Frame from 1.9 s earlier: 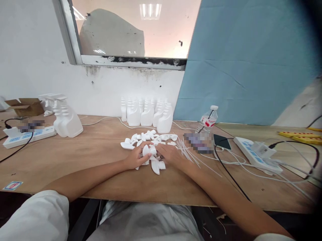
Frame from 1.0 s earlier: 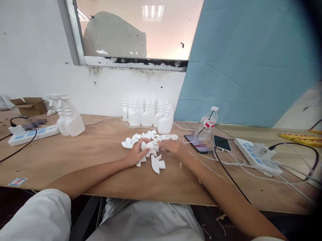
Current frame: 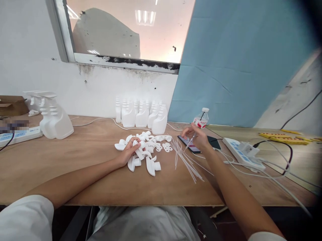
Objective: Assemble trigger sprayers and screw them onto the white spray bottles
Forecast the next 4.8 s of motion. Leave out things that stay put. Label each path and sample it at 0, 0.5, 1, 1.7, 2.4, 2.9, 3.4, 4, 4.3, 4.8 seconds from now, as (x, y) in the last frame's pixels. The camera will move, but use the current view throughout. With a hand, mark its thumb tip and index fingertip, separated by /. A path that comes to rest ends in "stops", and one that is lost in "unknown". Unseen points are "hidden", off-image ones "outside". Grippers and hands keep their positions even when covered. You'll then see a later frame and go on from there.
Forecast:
white trigger sprayer head: (137, 151) (139, 152) (136, 156) (137, 156) (134, 156) (136, 156) (133, 162) stops
metal awl with brown handle: (190, 141) (175, 142) (168, 154) (166, 152) (164, 157) (160, 171) (183, 138) (172, 142) (175, 140) (175, 140)
white trigger sprayer head: (120, 145) (120, 145) (120, 145) (120, 145) (120, 145) (120, 145) (125, 146) (119, 158) stops
left hand: (141, 144)/(139, 143) (141, 143)/(142, 144) (140, 141)/(139, 148) (143, 145)/(141, 151) (140, 141)/(138, 147) (141, 142)/(140, 148) (132, 136)/(130, 138) (130, 136)/(130, 137) (81, 117)/(76, 113) (68, 126)/(52, 123)
right hand: (193, 122)/(185, 137) (167, 137)/(162, 144) (158, 149)/(154, 153) (156, 145)/(154, 154) (153, 154)/(147, 158) (148, 164)/(140, 161) (175, 132)/(169, 134) (165, 137)/(160, 143) stops

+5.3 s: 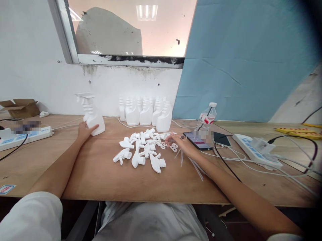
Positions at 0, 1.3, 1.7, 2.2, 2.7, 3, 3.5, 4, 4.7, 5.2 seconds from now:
metal awl with brown handle: (179, 137) (179, 138) (179, 137) (179, 139) (183, 132) (187, 132) (198, 131) (207, 127) (182, 140) (175, 145)
white spray bottle: (97, 123) (104, 123) (106, 123) (139, 130) (143, 123) (147, 120) (142, 120) (149, 119) stops
white trigger sprayer head: (87, 96) (96, 98) (104, 97) (174, 150) (176, 143) (186, 126) (202, 122) (197, 125) (165, 142) (160, 153)
thin translucent dip tube: hidden hidden hidden hidden hidden hidden (183, 111) (191, 93) (185, 113) (194, 130)
white spray bottle: (89, 120) (106, 122) stops
white trigger sprayer head: (80, 97) (84, 121) stops
left hand: (98, 125)/(93, 124) (105, 126)/(102, 122) (108, 125)/(103, 121) (129, 132)/(135, 129) (135, 123)/(138, 119) (141, 123)/(142, 116) (140, 121)/(138, 116) (146, 123)/(145, 120) (169, 160)/(169, 159) (164, 151)/(164, 154)
right hand: (171, 133)/(166, 141) (170, 133)/(166, 141) (173, 132)/(166, 137) (168, 136)/(163, 140) (168, 135)/(171, 137) (177, 129)/(175, 124) (196, 121)/(200, 116) (200, 119)/(200, 116) (172, 140)/(170, 136) (166, 146)/(166, 150)

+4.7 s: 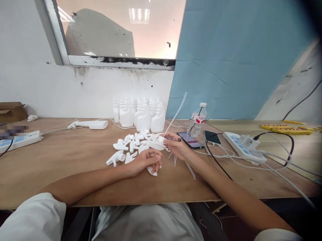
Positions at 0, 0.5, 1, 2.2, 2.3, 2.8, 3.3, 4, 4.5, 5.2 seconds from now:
metal awl with brown handle: (175, 140) (168, 146) (187, 133) (182, 163) (179, 167) (173, 169) (170, 169) (169, 169) (170, 175) (182, 156)
white trigger sprayer head: (157, 143) (152, 154) (142, 157) (145, 158) (146, 159) (147, 161) (145, 159) (144, 155) (144, 156) (149, 173)
thin translucent dip tube: (177, 114) (185, 130) (181, 135) hidden hidden hidden hidden hidden hidden hidden
left hand: (161, 161)/(162, 160) (157, 152)/(158, 155) (150, 156)/(150, 160) (150, 151)/(149, 156) (150, 151)/(148, 156) (153, 156)/(150, 158) (149, 153)/(147, 154) (147, 148)/(147, 152) (147, 147)/(148, 152) (150, 178)/(158, 176)
right hand: (165, 140)/(163, 136) (158, 147)/(160, 151) (178, 129)/(174, 134) (173, 152)/(165, 165) (169, 156)/(162, 166) (157, 163)/(168, 173) (154, 164)/(157, 176) (153, 163)/(150, 172) (154, 167)/(147, 162) (171, 145)/(163, 145)

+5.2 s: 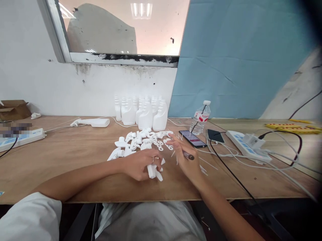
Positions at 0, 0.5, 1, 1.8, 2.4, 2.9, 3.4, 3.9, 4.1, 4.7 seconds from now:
metal awl with brown handle: (185, 155) (187, 154) (188, 154) (186, 154) (184, 155) (184, 155) (192, 153) (189, 154) (188, 155) (185, 156)
white trigger sprayer head: (152, 171) (136, 169) stops
white spray bottle: (99, 123) (99, 123) (100, 122) (103, 121) (105, 121) (103, 117) (124, 81) (146, 103) (151, 106) (136, 130)
white trigger sprayer head: (75, 123) (75, 123) (76, 121) (80, 123) (86, 119) (84, 101) (143, 52) hidden hidden (175, 148)
left hand: (152, 176)/(161, 174) (124, 126)/(126, 121) (100, 121)/(91, 126) (99, 120)/(93, 120) (103, 121)/(97, 119) (108, 120)/(96, 112) (120, 95)/(120, 83) (142, 102)/(154, 104) (147, 106)/(158, 106) (133, 126)/(141, 120)
right hand: (174, 143)/(166, 144) (175, 142)/(165, 146) (178, 142)/(166, 150) (175, 144)/(165, 151) (172, 145)/(164, 151) (172, 145)/(164, 152) (178, 140)/(169, 150) (175, 138)/(165, 140) (175, 138)/(167, 139) (172, 150)/(172, 145)

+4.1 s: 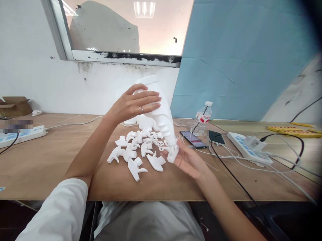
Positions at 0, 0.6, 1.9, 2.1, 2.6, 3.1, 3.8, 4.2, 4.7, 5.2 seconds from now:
metal awl with brown handle: (189, 155) (186, 156) (188, 157) (192, 154) (200, 151) (185, 154) (183, 157) (196, 146) (208, 150) (199, 159)
white spray bottle: (155, 105) (139, 128) (132, 119) stops
white trigger sprayer head: (172, 151) (179, 147) (175, 144) (179, 144) (177, 145) (162, 152) (164, 156) (165, 158) (164, 155) (163, 155)
thin translucent dip tube: hidden hidden (132, 135) (149, 125) (202, 95) (199, 114) (209, 135) (187, 119) hidden hidden
left hand: (148, 105)/(159, 106) (134, 126)/(142, 119) (128, 126)/(128, 119) (126, 122)/(125, 114) (175, 152)/(176, 141) (167, 158)/(163, 148) (169, 161)/(166, 154) (168, 167)/(167, 156) (167, 164)/(166, 152) (167, 162)/(166, 152)
right hand: (176, 138)/(168, 139) (173, 150)/(173, 145) (174, 148)/(178, 147) (175, 146)/(183, 138) (180, 143)/(185, 141) (169, 148)/(167, 147) (173, 147)/(170, 149) (185, 142)/(184, 146) (194, 142)/(188, 139) (178, 152)/(183, 158)

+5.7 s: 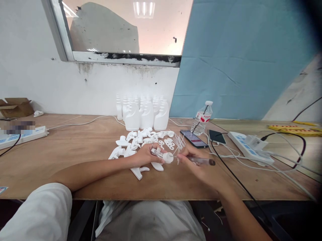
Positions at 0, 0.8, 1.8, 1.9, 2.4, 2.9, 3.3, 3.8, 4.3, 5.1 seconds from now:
metal awl with brown handle: (199, 160) (200, 157) (196, 128) (203, 134) hidden hidden hidden hidden hidden hidden
white trigger sprayer head: (164, 156) (162, 154) (147, 145) (145, 148) (143, 152) (143, 152) (143, 152) (143, 152) hidden hidden
left hand: (168, 164)/(164, 155) (164, 159)/(163, 150) (145, 147)/(149, 144) (143, 151)/(148, 146) unknown
right hand: (178, 155)/(182, 163) (179, 150)/(175, 151) (192, 122)/(193, 128) (200, 133)/(201, 134) (209, 137)/(202, 136) (211, 121)/(204, 119) (188, 125)/(182, 125) (178, 133)/(174, 134) (165, 148)/(161, 149) (163, 147)/(164, 150)

